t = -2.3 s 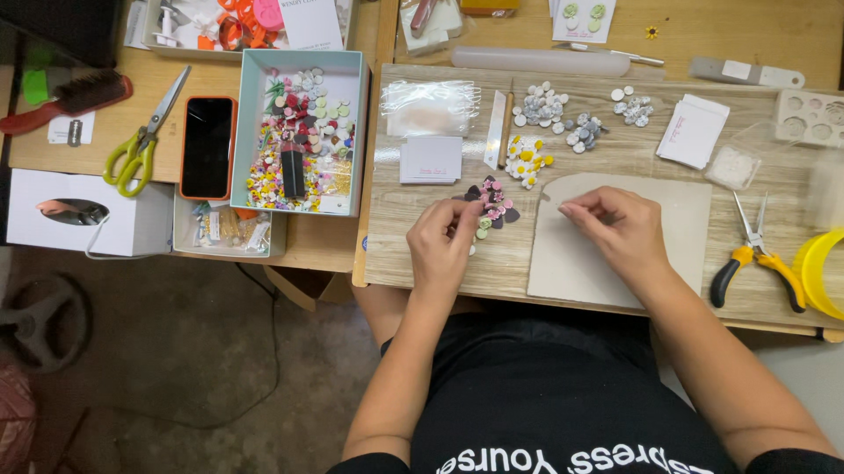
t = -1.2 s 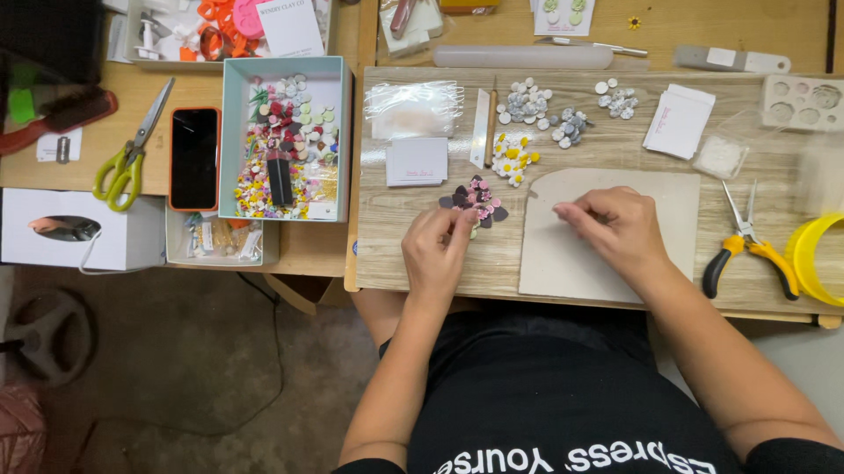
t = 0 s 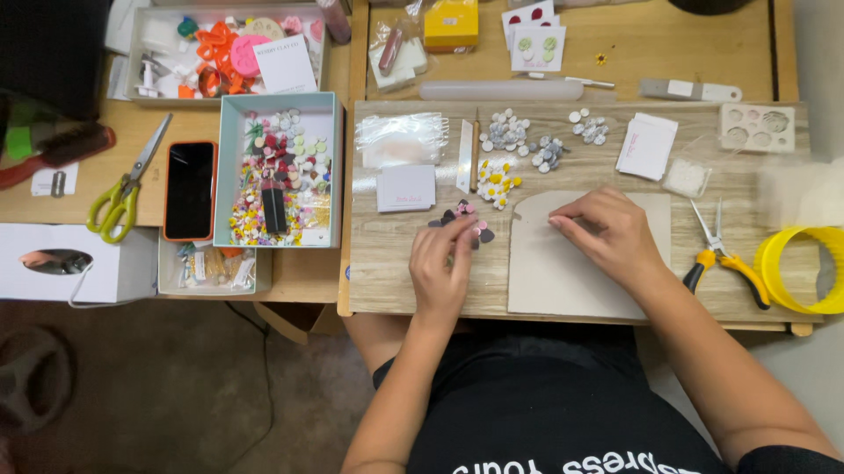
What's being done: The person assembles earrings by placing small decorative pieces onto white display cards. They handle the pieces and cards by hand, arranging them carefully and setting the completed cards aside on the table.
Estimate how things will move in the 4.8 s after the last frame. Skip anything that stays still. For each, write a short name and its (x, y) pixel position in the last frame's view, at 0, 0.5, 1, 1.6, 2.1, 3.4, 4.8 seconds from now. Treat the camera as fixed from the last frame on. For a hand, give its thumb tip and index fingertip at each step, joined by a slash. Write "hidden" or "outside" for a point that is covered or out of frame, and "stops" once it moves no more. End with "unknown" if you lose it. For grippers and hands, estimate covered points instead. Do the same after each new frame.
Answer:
white earring display card: (648, 146) (648, 146) (648, 146) (647, 147) (674, 137) (556, 256) (550, 244)
left hand: (469, 232)/(475, 230) (511, 237)/(514, 241) (525, 238)/(526, 243) (528, 242)/(528, 245) (528, 243)/(528, 246) (536, 249)/(531, 242) (526, 237)/(537, 228)
right hand: (553, 217)/(556, 218) (634, 179)/(640, 142) (625, 185)/(633, 151) (632, 167)/(640, 166) (660, 143)/(669, 126) (567, 257)/(565, 232) (582, 246)/(577, 229)

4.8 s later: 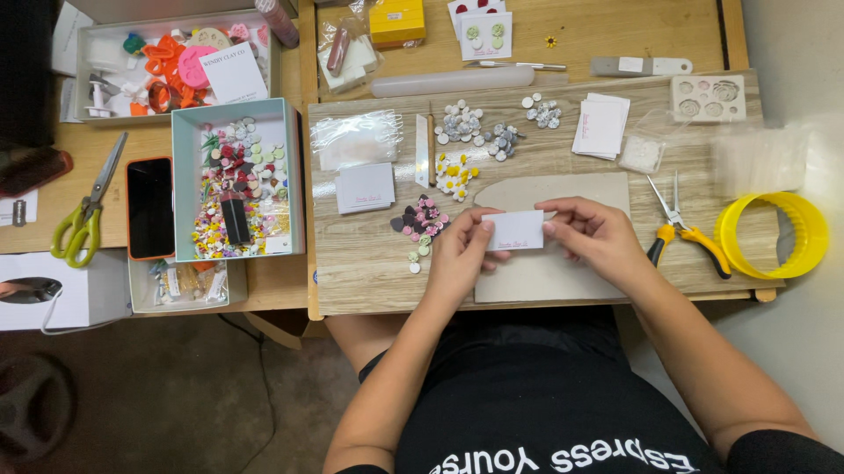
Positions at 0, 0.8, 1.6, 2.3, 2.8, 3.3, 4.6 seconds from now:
white earring display card: (513, 230) (525, 240) (530, 223) stops
pale green round earring: (414, 267) (414, 267) (414, 267) (414, 267) (414, 267) (413, 269) (540, 227)
left hand: (490, 225)/(501, 216) (504, 232)/(511, 226) (496, 229)/(496, 204) (467, 223)/(471, 204) (390, 216)/(396, 205) (353, 233)/(360, 222) (517, 229)/(511, 196)
right hand: (547, 230)/(542, 213) (545, 233)/(540, 227) (560, 218)/(555, 204) (548, 210)/(546, 198) (457, 230)/(452, 220) (410, 264)/(411, 251) (546, 222)/(543, 213)

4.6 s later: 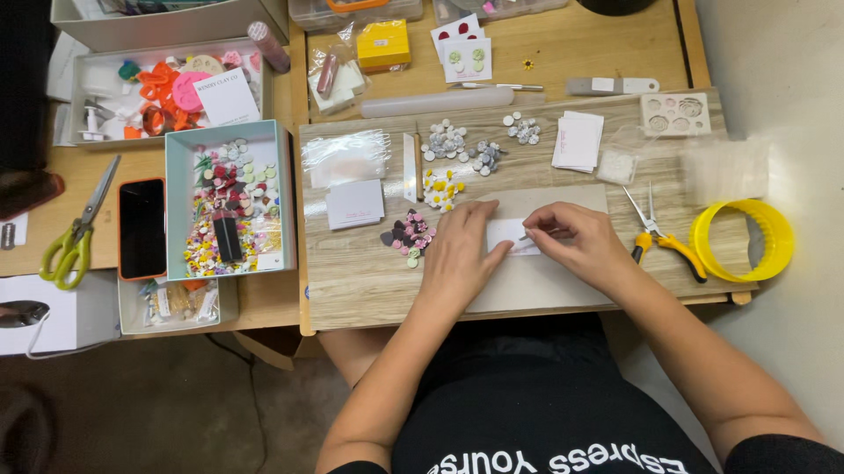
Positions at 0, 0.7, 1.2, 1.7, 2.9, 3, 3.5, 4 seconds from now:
white earring display card: (512, 237) (508, 237) (507, 238) (498, 241) (510, 211) (512, 212) (510, 216) (508, 222)
pale green round earring: (526, 237) (523, 244) (535, 233) (534, 239) (514, 228) stops
left hand: (504, 239)/(497, 208) (502, 256)/(483, 218) (500, 258)/(478, 223) (492, 261)/(471, 222) (489, 221)/(489, 203) (492, 222)/(496, 203) (495, 227)/(505, 204) (497, 229)/(505, 206)

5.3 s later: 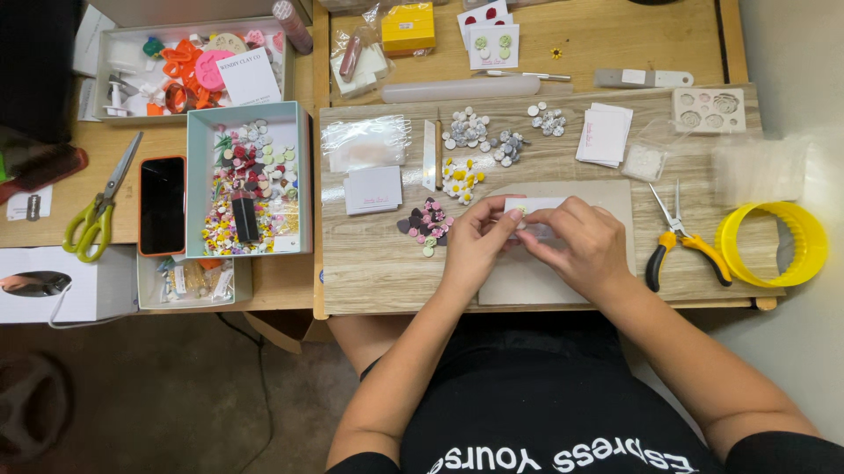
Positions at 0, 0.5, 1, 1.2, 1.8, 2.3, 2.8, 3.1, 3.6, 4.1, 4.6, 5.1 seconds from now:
white earring display card: (533, 212) (519, 213) (534, 211) (541, 210) (542, 218) (544, 218) (532, 216) (510, 205) (504, 213) stops
pale green round earring: (520, 215) (504, 206) (522, 206) (531, 205) (532, 209) (533, 211) (519, 208) (497, 202) (491, 207) stops
left hand: (518, 213)/(517, 201) (501, 205)/(499, 198) (520, 203)/(519, 197) (526, 202)/(527, 197) (527, 209)/(527, 202) (527, 209)/(528, 205) (516, 204)/(514, 198) (492, 199)/(490, 192) (487, 207)/(486, 198) stops
right hand: (523, 228)/(530, 218) (561, 189)/(557, 182) (642, 153)/(645, 148) (651, 162)/(654, 157) (642, 167)/(652, 169) (645, 167)/(652, 166) (601, 186)/(611, 188) (549, 216)/(558, 214) (548, 214)/(552, 212) (549, 214)/(553, 210) (546, 220)/(555, 215) (562, 200)/(561, 197)

